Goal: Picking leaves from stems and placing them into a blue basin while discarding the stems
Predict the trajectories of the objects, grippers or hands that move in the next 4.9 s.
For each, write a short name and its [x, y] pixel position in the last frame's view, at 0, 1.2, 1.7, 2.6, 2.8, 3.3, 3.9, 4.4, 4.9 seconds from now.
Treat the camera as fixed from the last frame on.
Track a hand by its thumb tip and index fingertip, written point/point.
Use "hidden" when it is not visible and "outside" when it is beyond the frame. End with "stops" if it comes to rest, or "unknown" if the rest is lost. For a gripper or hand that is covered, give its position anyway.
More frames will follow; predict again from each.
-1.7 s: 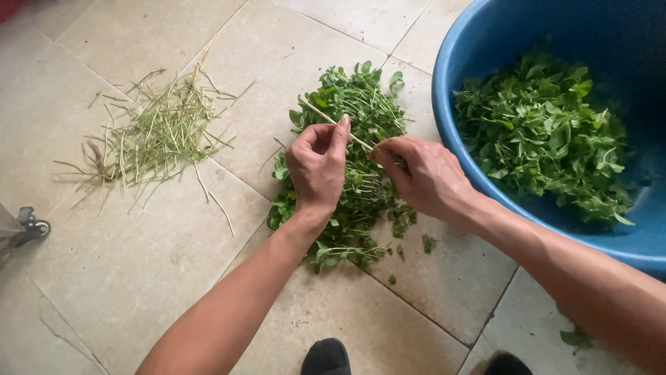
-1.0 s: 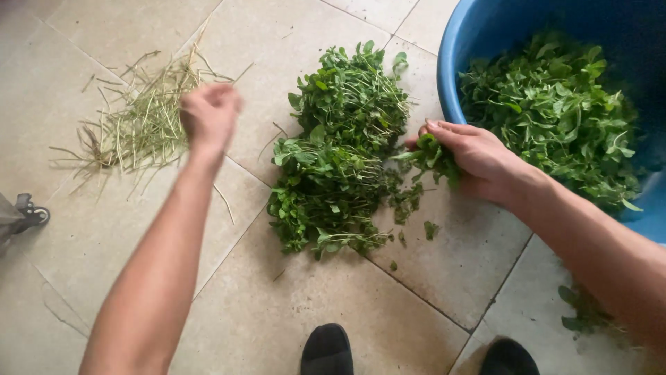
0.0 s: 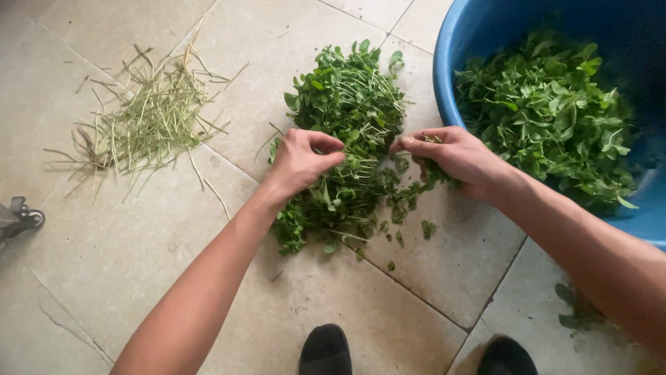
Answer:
handful of picked green leaves: [434, 169] [417, 145] [411, 170] [418, 154] [414, 144] [403, 151] [428, 167] [434, 173] [411, 178]
long curved leafy stem: [344, 167] [376, 153] [347, 134] [339, 109] [344, 121] [360, 132] hidden hidden hidden
short thin herb sprig: hidden hidden hidden hidden hidden hidden hidden [370, 190] [381, 177]
left hand: [344, 160]/[344, 149] [367, 161]/[373, 149] [345, 125]/[335, 125] [335, 102]/[324, 106] [344, 117]/[333, 118] [364, 130]/[357, 131] [232, 90]/[211, 93] [376, 196]/[364, 195] [371, 180]/[375, 180]
right hand: [403, 141]/[400, 149] [386, 147]/[392, 155] [377, 168]/[372, 169] [403, 140]/[403, 151] [392, 128]/[399, 147] [382, 152]/[378, 143] [406, 138]/[406, 137] [411, 146]/[411, 159] [395, 177]/[393, 176]

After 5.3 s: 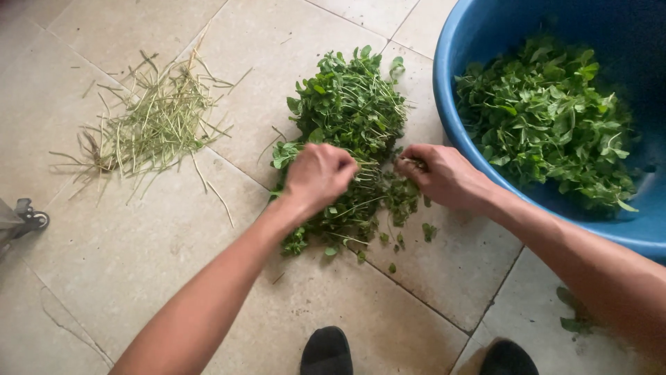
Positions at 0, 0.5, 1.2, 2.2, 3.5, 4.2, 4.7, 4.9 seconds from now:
handful of picked green leaves: [415, 170] [424, 177] [424, 177] [416, 151] [420, 182] [417, 147] [428, 154] [415, 163]
thin leafy herb stem: hidden [358, 197] [370, 165] [375, 131] hidden hidden hidden hidden
long slender leafy stem: hidden hidden hidden hidden [342, 235] [379, 151] [347, 136] [349, 127]
left hand: [348, 169]/[352, 174] [358, 198]/[359, 198] [372, 159]/[365, 158] [378, 130]/[371, 135] [333, 237]/[332, 234] [382, 160]/[382, 150] [348, 129]/[340, 129] [345, 119]/[339, 121]
right hand: [398, 172]/[397, 170] [404, 164]/[403, 173] [398, 168]/[395, 172] [389, 143]/[384, 140] [399, 168]/[398, 178] [387, 139]/[378, 146] [401, 137]/[407, 156] [387, 160]/[384, 166]

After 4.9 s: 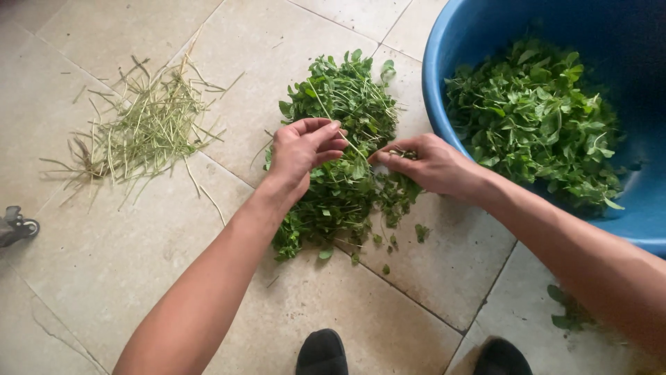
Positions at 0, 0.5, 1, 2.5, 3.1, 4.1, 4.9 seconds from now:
handful of picked green leaves: [406, 167] [410, 174] [404, 149] [422, 179] [409, 171] [395, 153] [409, 161]
long slender leafy stem: [340, 131] [342, 123] [364, 129] hidden hidden hidden hidden
leafy herb stem: hidden hidden hidden [344, 245] [348, 150] [361, 132] [365, 138]
left hand: [336, 123]/[330, 125] [340, 115]/[335, 118] [362, 123]/[358, 123] [339, 244]/[340, 245] [346, 130]/[341, 123] [365, 134]/[357, 123] [363, 130]/[355, 122]
right hand: [377, 164]/[375, 169] [387, 157]/[383, 169] [379, 145]/[375, 138] [398, 152]/[395, 162] [379, 157]/[373, 159] [373, 155]/[370, 163] [373, 144]/[368, 146]

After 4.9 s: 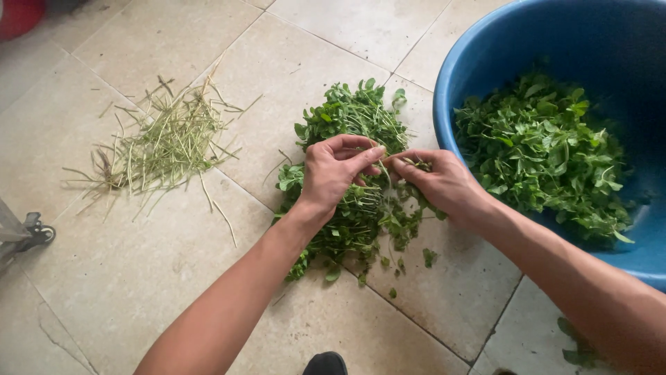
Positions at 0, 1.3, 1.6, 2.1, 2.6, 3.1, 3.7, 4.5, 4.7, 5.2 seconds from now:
handful of picked green leaves: [423, 182] [426, 203] [428, 200] [433, 203] [416, 183] [412, 163] [419, 167] [426, 166] [418, 168] [428, 156]
leafy herb stem: [381, 159] [224, 106] hidden hidden hidden hidden hidden hidden hidden hidden
long broad-leaved stem: hidden hidden hidden [351, 269] [378, 176] [394, 168] [386, 164] [345, 136] [345, 133] [344, 108]
left hand: [380, 151]/[372, 144] [244, 102]/[222, 96] [336, 226]/[336, 222] [347, 274]/[348, 274] [376, 163]/[374, 159] [387, 146]/[384, 135] [381, 139]/[376, 130] [322, 114]/[315, 121] [326, 112]/[319, 118] [329, 93]/[322, 101]
right hand: [389, 165]/[383, 166] [411, 179]/[401, 186] [411, 170]/[408, 177] [410, 177]/[407, 183] [381, 180]/[381, 176] [393, 160]/[390, 157] [382, 159]/[384, 157] [400, 165]/[395, 153] [392, 173]/[389, 168] [417, 144]/[418, 154]

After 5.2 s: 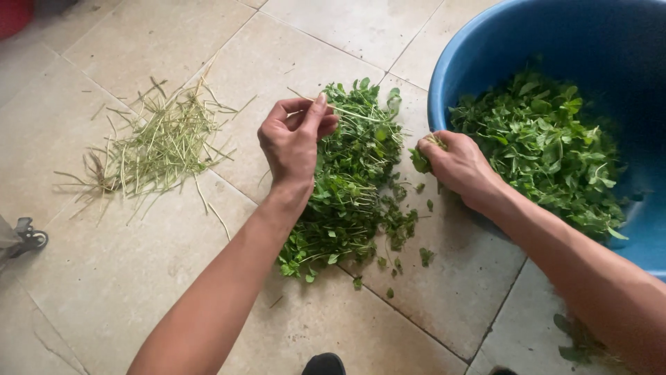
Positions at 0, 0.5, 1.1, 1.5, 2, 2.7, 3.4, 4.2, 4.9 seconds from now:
handful of picked green leaves: [424, 156] [413, 156] [433, 175] [428, 182] [432, 183] [406, 169] [411, 188] [420, 195] [425, 199]
long broad-leaved stem: [338, 109] [358, 128] [187, 76] hidden hidden hidden hidden hidden hidden
small herb sprig: hidden hidden hidden [352, 244] [356, 180] [384, 159] [361, 156] hidden hidden
left hand: [323, 94]/[316, 103] [347, 113]/[341, 118] [213, 96]/[195, 107] [352, 247]/[361, 242] [357, 170]/[354, 164] [380, 152]/[376, 151] [358, 156]/[356, 153] [335, 237]/[334, 238] [361, 241]/[359, 241]
right hand: [412, 145]/[414, 154] [396, 150]/[391, 139] [418, 150]/[414, 165] [400, 161]/[402, 169] [397, 172]/[396, 164] [384, 167]/[377, 169] [395, 179]/[397, 193] [397, 182]/[402, 194] [399, 183]/[393, 188]

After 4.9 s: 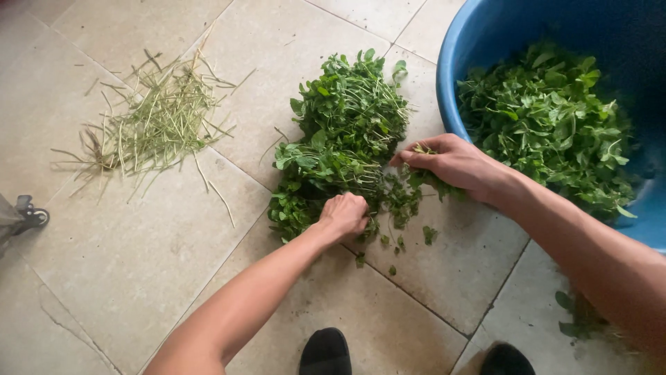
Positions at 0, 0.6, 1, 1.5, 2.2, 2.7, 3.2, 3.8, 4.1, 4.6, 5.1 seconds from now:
handful of picked green leaves: [430, 174] [422, 164] [413, 148] [416, 142] [430, 132] [411, 149] [425, 138] [413, 140] [421, 141] [423, 157] [432, 169]
long leafy herb stem: [364, 221] [364, 162] [387, 159] [380, 146] [369, 140] [372, 127] [369, 111] [373, 114] [361, 103] [363, 124] hidden
left hand: [362, 218]/[360, 218] [367, 130]/[361, 118] [386, 121]/[379, 112] [379, 117]/[367, 109] [355, 96]/[347, 92] [376, 114]/[369, 108] [373, 101]/[362, 94] [373, 99]/[364, 95] [362, 95]/[356, 95] [368, 118]/[360, 118] [323, 218]/[322, 219]
right hand: [402, 157]/[396, 163] [390, 148]/[387, 162] [389, 147]/[384, 145] [393, 132]/[386, 141] [405, 125]/[394, 117] [386, 153]/[381, 154] [407, 120]/[405, 132] [393, 140]/[389, 138] [397, 130]/[386, 132] [404, 138]/[401, 149] [413, 138]/[408, 147]

